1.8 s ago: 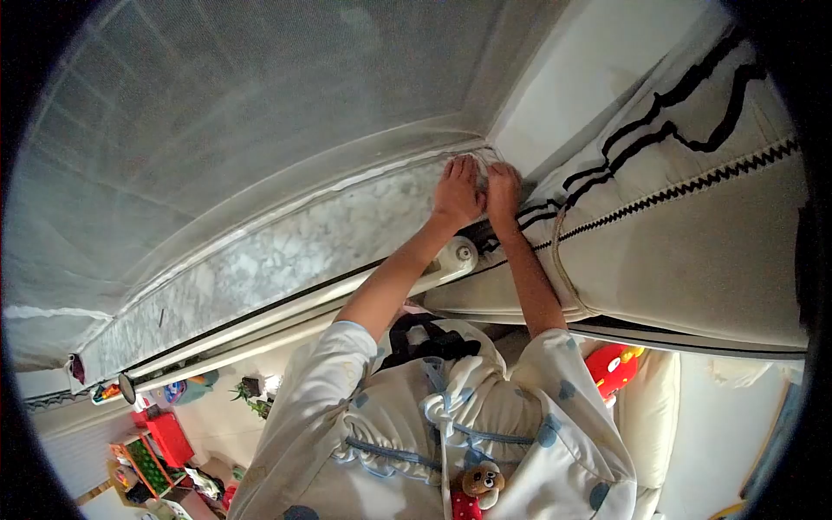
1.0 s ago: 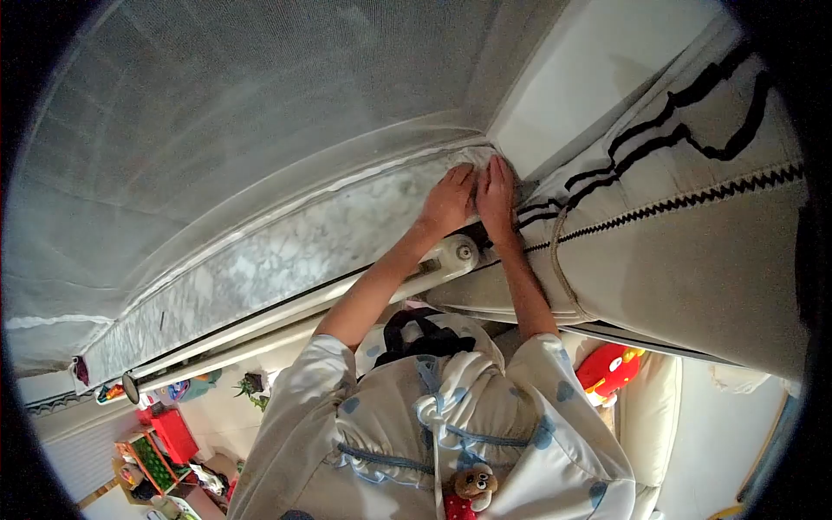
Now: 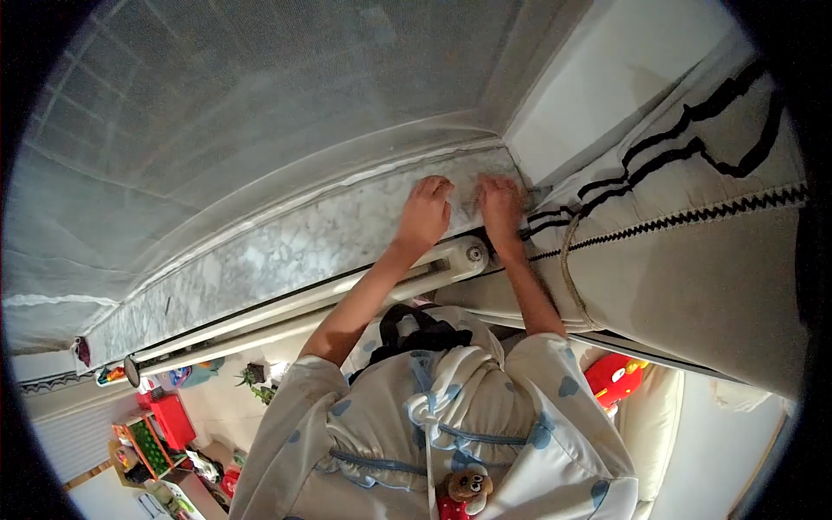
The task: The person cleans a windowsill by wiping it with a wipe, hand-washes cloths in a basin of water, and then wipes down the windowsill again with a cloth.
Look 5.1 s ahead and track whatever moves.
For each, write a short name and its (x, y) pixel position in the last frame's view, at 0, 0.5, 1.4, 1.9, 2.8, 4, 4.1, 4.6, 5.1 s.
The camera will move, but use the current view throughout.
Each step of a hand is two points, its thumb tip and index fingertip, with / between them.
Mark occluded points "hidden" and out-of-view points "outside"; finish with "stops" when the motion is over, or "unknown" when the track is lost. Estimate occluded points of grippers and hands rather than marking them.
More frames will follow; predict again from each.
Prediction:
white wet wipe: (484, 192) (498, 159) (439, 172) (503, 158) (332, 209) (232, 278) (229, 271) (257, 270) (399, 206)
left hand: (441, 204)/(450, 188) (447, 215)/(457, 200) (369, 232)/(383, 223) (404, 232)/(413, 227) (287, 270)/(294, 262) (219, 289)/(218, 282) (218, 289)/(217, 277) (243, 263)/(247, 254) (286, 244)/(293, 239)
right hand: (484, 190)/(482, 173) (502, 162)/(503, 159) (439, 176)/(444, 167) (498, 160)/(506, 152) (321, 233)/(324, 206) (235, 258)/(236, 256) (236, 257)/(235, 251) (275, 254)/(257, 259) (393, 213)/(400, 203)

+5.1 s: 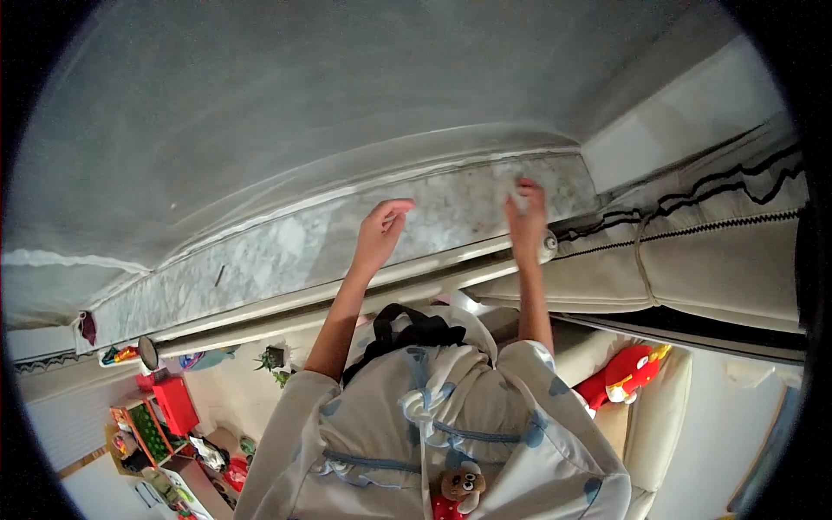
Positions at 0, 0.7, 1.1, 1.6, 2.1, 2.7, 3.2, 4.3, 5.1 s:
white wet wipe: (517, 191) (425, 201) (557, 167) (577, 166) (544, 168) (520, 185) (453, 228) (460, 212) (457, 214)
left hand: (403, 213)/(410, 208) (393, 216)/(403, 209) (422, 227)/(434, 223) (450, 233)/(462, 231) (454, 238)/(464, 236) (474, 220)/(486, 215) (440, 222)/(437, 209) (450, 205)/(443, 195) (430, 219)/(447, 206)
right hand: (510, 197)/(520, 189) (429, 228)/(424, 200) (541, 174)/(555, 158) (561, 172)/(574, 158) (534, 176)/(544, 161) (516, 187)/(522, 177) (455, 217)/(471, 207) (468, 203)/(467, 184) (490, 227)/(478, 217)

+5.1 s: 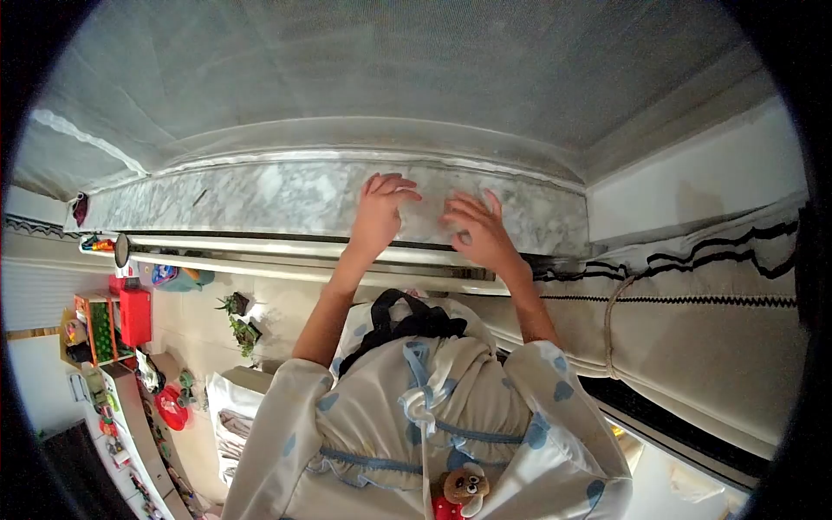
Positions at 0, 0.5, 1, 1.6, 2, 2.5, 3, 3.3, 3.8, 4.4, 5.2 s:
white wet wipe: (426, 208) (491, 203) (505, 199) (462, 186) (391, 177) (334, 176) (413, 180) (475, 189) (500, 193) (424, 183) (382, 175)
left hand: (397, 203)/(417, 195) (480, 222)/(486, 201) (498, 214)/(500, 191) (459, 204)/(457, 179) (389, 190)/(387, 170) (333, 189)/(328, 165) (417, 199)/(410, 171) (474, 207)/(473, 178) (494, 215)/(492, 186) (420, 197)/(415, 174) (383, 189)/(375, 169)
right hand: (457, 234)/(449, 219) (500, 219)/(506, 196) (511, 213)/(521, 193) (464, 200)/(472, 183) (394, 192)/(400, 173) (341, 192)/(343, 169) (425, 197)/(427, 171) (482, 205)/(487, 180) (503, 206)/(510, 187) (429, 196)/(436, 174) (384, 194)/(387, 172)

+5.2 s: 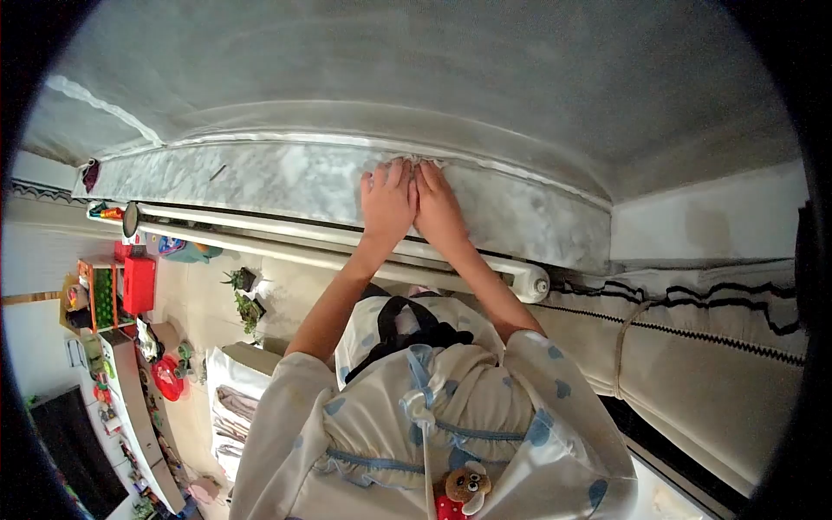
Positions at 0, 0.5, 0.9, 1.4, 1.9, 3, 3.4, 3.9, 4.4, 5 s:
white wet wipe: (415, 169) (314, 159) (277, 155) (274, 149) (195, 158) (246, 168) (244, 168) (243, 162) stops
left hand: (414, 184)/(408, 162) (311, 167)/(307, 151) (273, 165)/(273, 150) (268, 156)/(269, 149) (192, 163)/(194, 162) (240, 193)/(245, 179) (232, 187)/(235, 173) (235, 167)/(235, 150) stops
right hand: (414, 189)/(419, 167) (321, 184)/(321, 159) (275, 176)/(283, 153) (272, 157)/(273, 147) (199, 164)/(196, 157) (256, 197)/(247, 181) (253, 177)/(251, 158) (249, 168)/(247, 151) stops

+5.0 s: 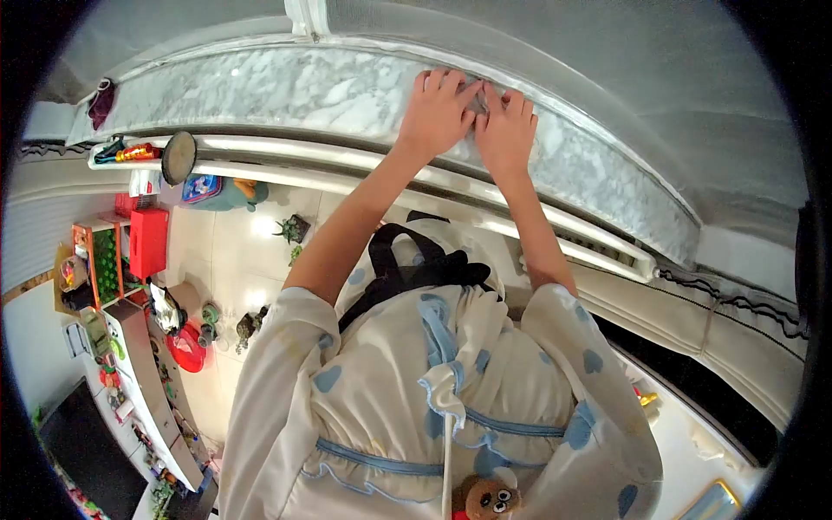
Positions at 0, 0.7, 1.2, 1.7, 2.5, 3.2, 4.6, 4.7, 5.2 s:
white wet wipe: (480, 99) (439, 75) (485, 91) (516, 115) (523, 127) (533, 124) (445, 174) (469, 178) (528, 128)
small thin dark stick: (426, 108) (426, 108) (426, 108) (413, 109) (446, 222) hidden hidden hidden hidden
left hand: (468, 109)/(478, 84) (424, 90)/(440, 87) (385, 97)/(405, 85) (428, 109)/(420, 91) (453, 208)/(462, 218) (469, 163)/(490, 174) (473, 194)/(490, 194) (491, 207)/(506, 205) (510, 182)/(520, 193)
right hand: (484, 116)/(490, 88) (431, 99)/(434, 73) (476, 108)/(485, 84) (512, 133)/(514, 108) (529, 149)/(521, 122) (527, 130)/(520, 111) (452, 201)/(444, 183) (475, 205)/(467, 186) (524, 144)/(528, 119)

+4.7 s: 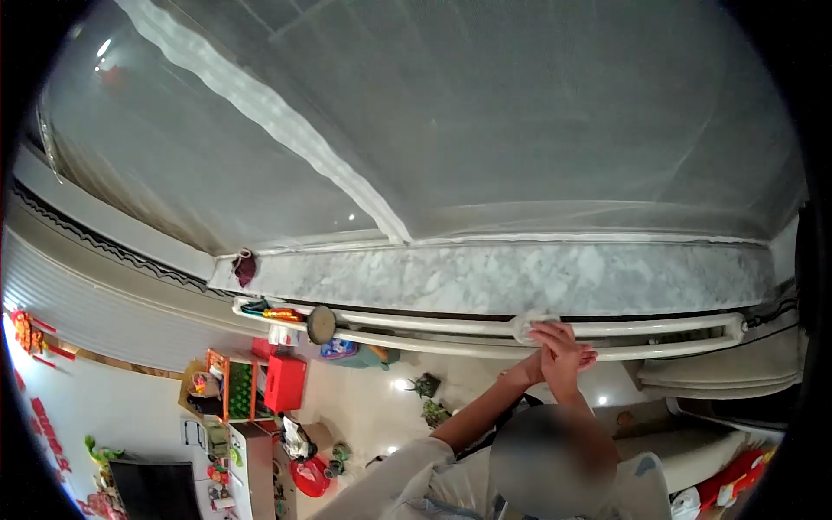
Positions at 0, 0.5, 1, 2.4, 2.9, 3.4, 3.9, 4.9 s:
white wet wipe: (533, 326) (575, 267) (538, 292) (524, 310) (504, 294) (515, 276) (555, 283) (734, 272)
left hand: (562, 342)/(577, 336) (575, 316)/(589, 321) (546, 316)/(565, 312) (540, 318)/(556, 317) (517, 318)/(533, 316) (487, 312)/(508, 313) (523, 327)/(539, 329) (705, 319)/(714, 328)
right hand: (543, 345)/(532, 333) (576, 281)/(571, 260) (546, 304)/(537, 294) (529, 322)/(520, 310) (512, 297)/(507, 283) (516, 286)/(509, 270) (552, 295)/(549, 284) (731, 283)/(738, 268)

